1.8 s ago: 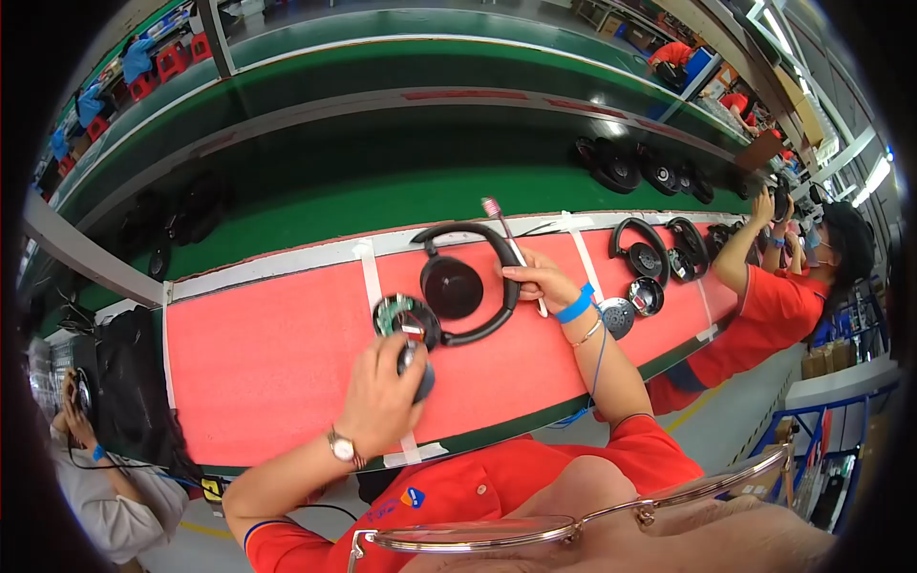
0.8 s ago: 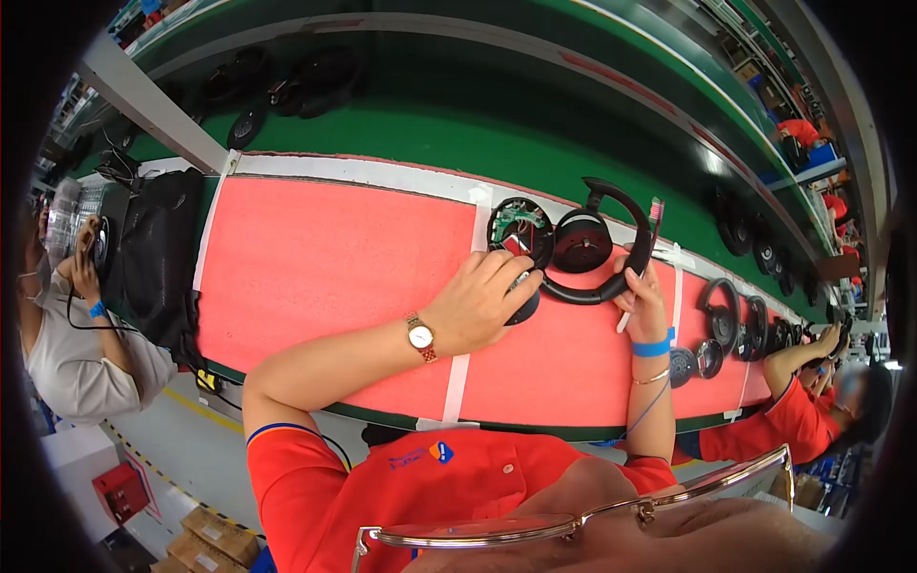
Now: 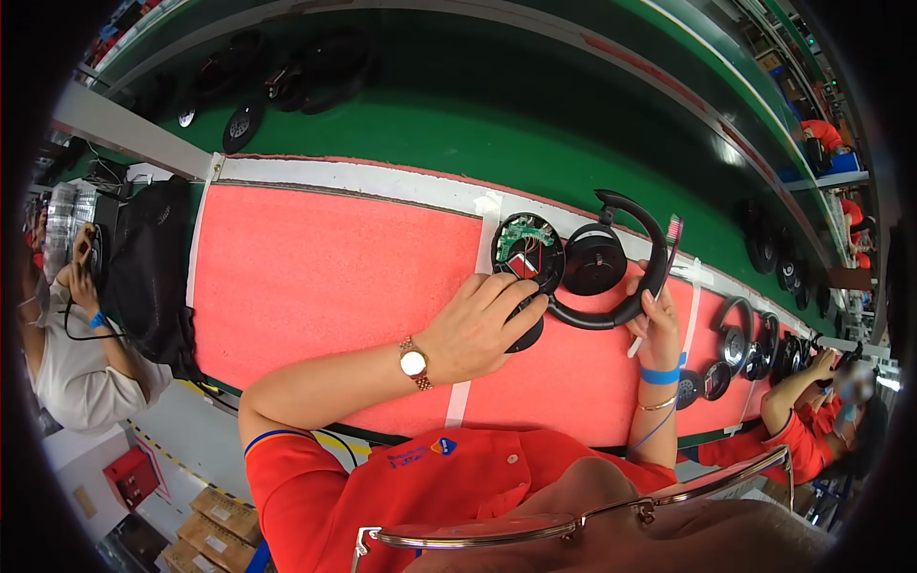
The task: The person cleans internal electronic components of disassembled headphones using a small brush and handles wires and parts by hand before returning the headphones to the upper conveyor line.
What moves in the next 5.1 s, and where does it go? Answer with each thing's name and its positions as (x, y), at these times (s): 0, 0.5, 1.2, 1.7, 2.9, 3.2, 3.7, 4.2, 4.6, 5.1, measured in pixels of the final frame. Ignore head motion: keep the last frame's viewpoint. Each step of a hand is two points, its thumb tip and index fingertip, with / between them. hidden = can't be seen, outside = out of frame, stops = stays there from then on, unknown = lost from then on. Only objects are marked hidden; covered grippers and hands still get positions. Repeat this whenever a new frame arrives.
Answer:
pink and white toothbrush: (658, 282) (660, 280) (660, 279) (704, 270) (697, 216) (690, 213) (689, 213) (643, 225) (641, 297) (616, 293)
black headphones with open earcup: (587, 261) (585, 253) (587, 253) (636, 204) (720, 207) stops
black headphones with open earcup: (322, 72) (322, 72) (322, 72) (322, 72) (322, 72) (322, 72) (430, 72) (600, 222) (585, 339) (571, 323)
round black earcup cover: (524, 327) (527, 310) (526, 308) (560, 252) (671, 203) stops
round black earcup cover: (242, 126) (242, 126) (242, 126) (242, 126) (242, 126) hidden hidden hidden (489, 379) hidden
left hand: (511, 335)/(544, 299) (507, 333)/(539, 296) (509, 330)/(541, 294) (543, 254)/(556, 199) (369, 88)/(343, 58) (330, 113)/(312, 80) (427, 82)/(370, 58) (526, 207)/(479, 148) (500, 384)/(507, 324) (506, 404)/(520, 369)
right hand: (645, 292)/(640, 262) (647, 294)/(641, 263) (647, 294)/(640, 262) (669, 272)/(676, 251) (681, 198)/(686, 183) (673, 197)/(677, 182) (673, 198)/(673, 185) (624, 223)/(614, 210) (619, 303)/(606, 284) (629, 306)/(642, 276)

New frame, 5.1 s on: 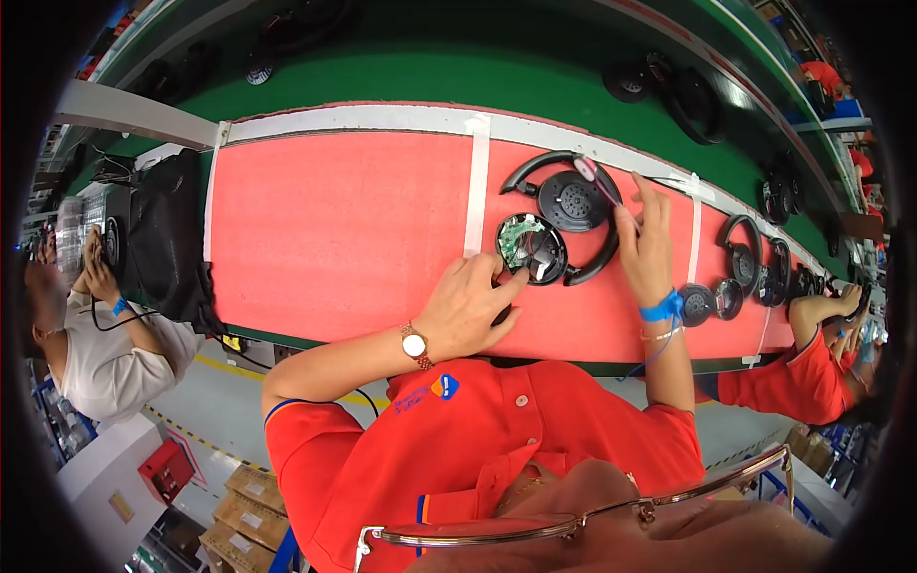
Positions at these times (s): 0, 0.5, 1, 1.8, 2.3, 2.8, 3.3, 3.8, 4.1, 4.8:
pink and white toothbrush: (609, 196) (553, 257) (564, 254) (583, 258) (630, 183) (637, 188) (675, 167) (664, 90) (650, 101) (663, 113)
black headphones with open earcup: (563, 215) (566, 214) (566, 213) (568, 215) (571, 217) (581, 219) (614, 175) (631, 54) (614, 58) (646, 71)
round black earcup cover: hidden hidden hidden hidden hidden (501, 307) (507, 251) (530, 37) (545, 49) hidden
left hand: (513, 312)/(523, 273) (530, 317)/(541, 282) (532, 322)/(554, 280) (532, 323)/(553, 280) (530, 323)/(554, 282) (498, 339)/(522, 290) (503, 273)/(518, 213) (525, 56)/(509, 25) (536, 54)/(522, 32) (485, 37)/outside
right hand: (623, 207)/(634, 179) (590, 283)/(566, 253) (600, 295)/(572, 251) (612, 293)/(595, 253) (623, 194)/(616, 183) (621, 198)/(611, 186) (650, 182)/(647, 166) (631, 83)/(641, 88) (634, 83)/(638, 100) (648, 98)/(653, 88)

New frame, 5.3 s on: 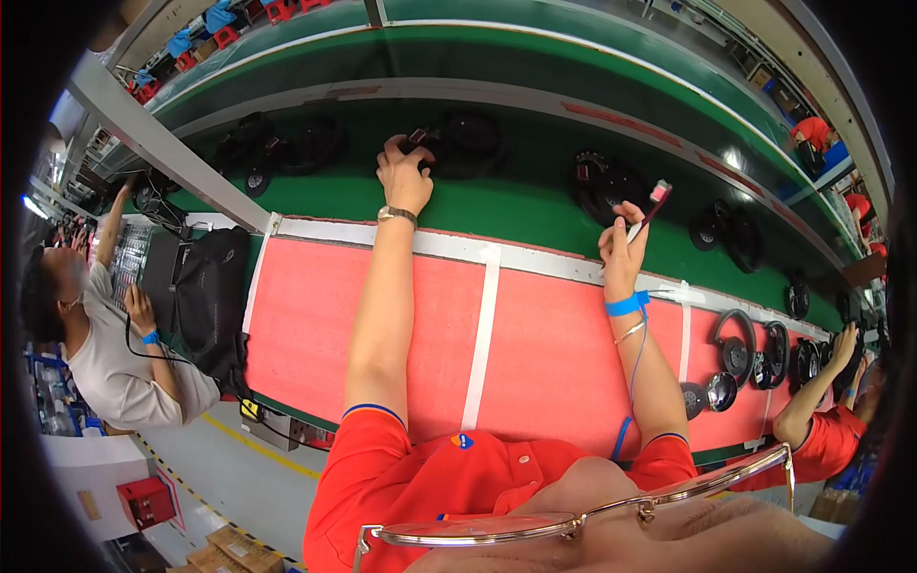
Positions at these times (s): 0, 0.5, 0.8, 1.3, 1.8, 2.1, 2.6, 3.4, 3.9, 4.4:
pink and white toothbrush: (638, 228) (581, 246) (621, 286) (607, 320) (601, 325) (603, 324) (536, 399) (531, 405) (535, 400) (634, 343)
black headphones with open earcup: (458, 143) (526, 211) (555, 310) (543, 368) (542, 356) stops
round black earcup cover: (401, 158) (466, 203) (464, 335) hidden hidden hidden (482, 430) stops
left hand: (429, 173)/(429, 158) (477, 215)/(486, 211) (486, 339)/(493, 338) (492, 399)/(489, 360) (506, 405)/(512, 385) (512, 418)/(527, 410) (531, 445)/(532, 431) (530, 439)/(532, 430) stops
right hand: (623, 216)/(624, 203) (567, 227)/(559, 243) (603, 281)/(592, 306) (589, 328)/(589, 339) (590, 340)/(600, 313) (593, 338)/(601, 313) (577, 423)/(545, 400) (567, 428)/(541, 408) (566, 427)/(544, 404) (614, 369)/(627, 341)

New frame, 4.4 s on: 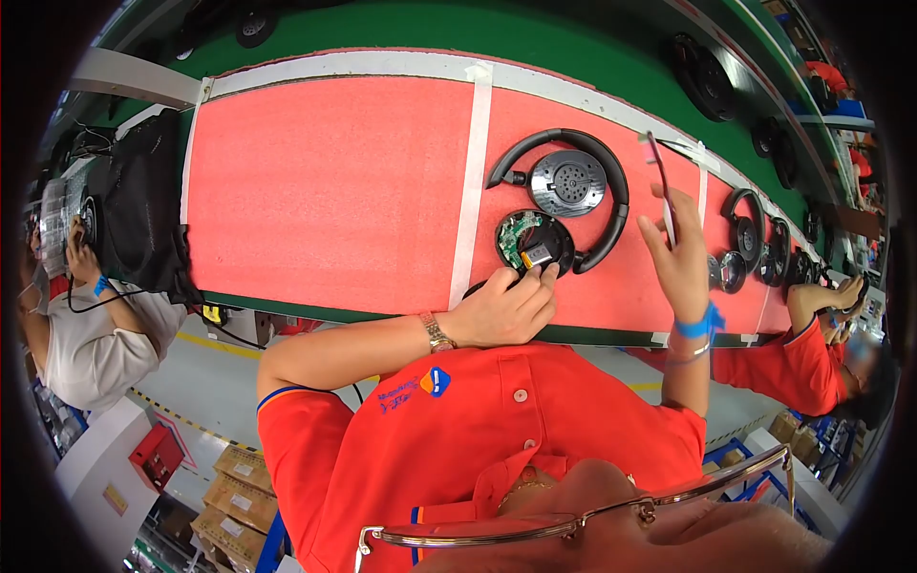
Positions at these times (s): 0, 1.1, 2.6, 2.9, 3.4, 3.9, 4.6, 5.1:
pink and white toothbrush: (665, 193) (690, 112) (643, 51) (668, 52) (677, 61) (673, 59) (655, 163) (653, 165)
black headphones with open earcup: (560, 198) (672, 56) outside outside (692, 47) stops
black headphones with open earcup: outside outside outside outside outside outside (602, 113) (599, 149)
round black earcup cover: (477, 292) (502, 40) (595, 24) hidden hidden hidden hidden hidden
round black earcup cover: (255, 27) (255, 27) (255, 27) (255, 27) outside outside hidden hidden
left hand: (537, 299)/(538, 290) (517, 45)/outside (584, 29)/(599, 2) (579, 10)/outside outside outside (484, 200)/(497, 165) (513, 224)/(517, 180)
right hand: (641, 222)/(655, 190) (641, 116)/(661, 103) (622, 43)/(623, 25) (648, 42)/(643, 28) (659, 52)/(667, 38) (659, 45)/(657, 36) (641, 155)/(640, 175) (645, 173)/(650, 150)

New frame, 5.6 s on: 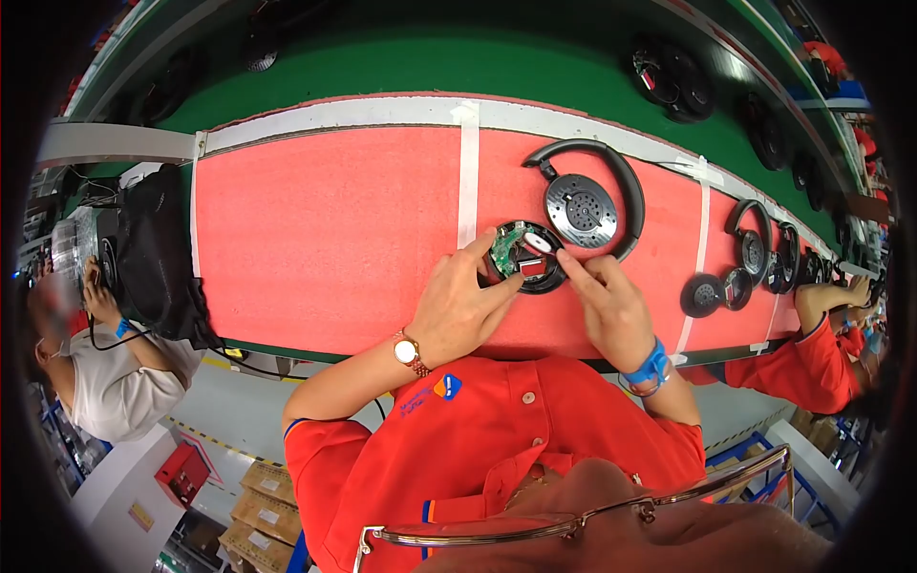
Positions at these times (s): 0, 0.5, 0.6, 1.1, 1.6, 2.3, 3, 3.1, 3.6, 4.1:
pink and white toothbrush: (556, 254) (546, 256) (541, 262) (538, 262) (602, 226) (674, 166) (662, 93) (654, 97) (662, 98) (820, 408)
black headphones with open earcup: (573, 215) (574, 219) (574, 219) (575, 220) (575, 222) (588, 203) (599, 39) (590, 43) (612, 41) (688, 73)
round black earcup cover: hidden hidden hidden hidden hidden (458, 252) (557, 24) (566, 19) hidden hidden
left hand: (507, 296)/(519, 277) (501, 296)/(523, 278) (502, 296)/(523, 276) (503, 294)/(521, 276) (506, 303)/(522, 277) (463, 264)/(445, 204) (563, 45)/(504, 13) (574, 41)/(512, 14) (603, 64)/(579, 26) (397, 12)/outside
right hand: (588, 291)/(561, 258) (588, 298)/(553, 260) (582, 300)/(545, 264) (581, 298)/(547, 263) (615, 275)/(603, 235) (653, 190)/(639, 151) (647, 63)/(650, 82) (640, 69)/(638, 84) (651, 82)/(653, 74) (818, 467)/(795, 455)

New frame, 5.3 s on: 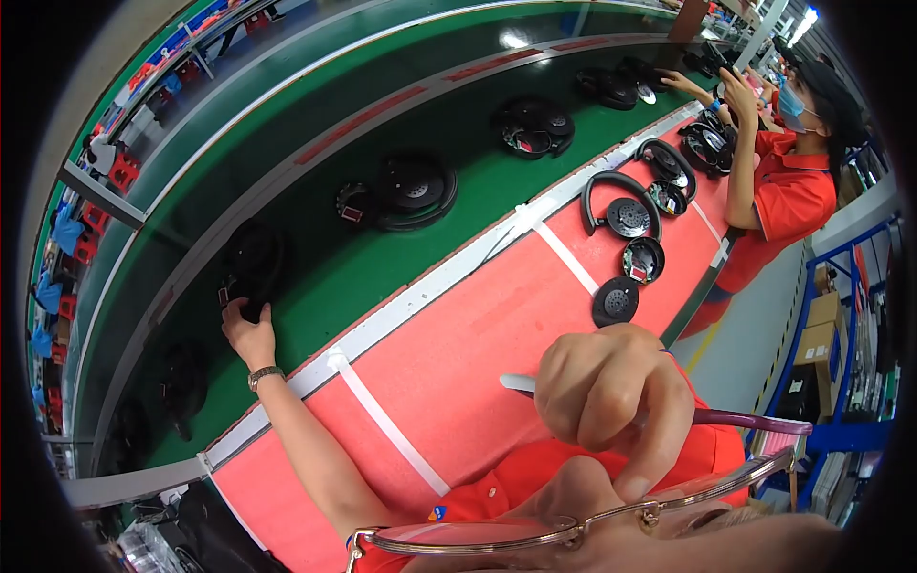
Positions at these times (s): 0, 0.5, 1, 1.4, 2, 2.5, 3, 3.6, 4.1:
pink and white toothbrush: (659, 408) (646, 421) (632, 382) (463, 307) (469, 343) (459, 422) (463, 421) (457, 436) (483, 426)
black headphones with open earcup: (254, 268) (261, 260) (317, 268) (432, 357) (462, 378) (463, 379) (464, 378) (459, 381) (439, 383)
round black earcup cover: (251, 308) (252, 310) (289, 307) (367, 375) (471, 447) (487, 449) (456, 461) stops
left hand: (263, 306)/(243, 300) (259, 301)/(249, 299) (288, 305)/(277, 308) (420, 426)/(411, 430) (449, 475)/(423, 453) (463, 478)/(447, 466) (470, 480)/(468, 474) (474, 483)/(472, 470) (477, 477)/(474, 466)
right hand: (615, 486)/(630, 506) (596, 489)/(609, 516) (593, 394)/(598, 372) (460, 325)/(456, 295) (478, 349)/(457, 322) (500, 421)/(462, 415) (513, 427)/(465, 426) (505, 442)/(458, 438) (507, 442)/(467, 429)

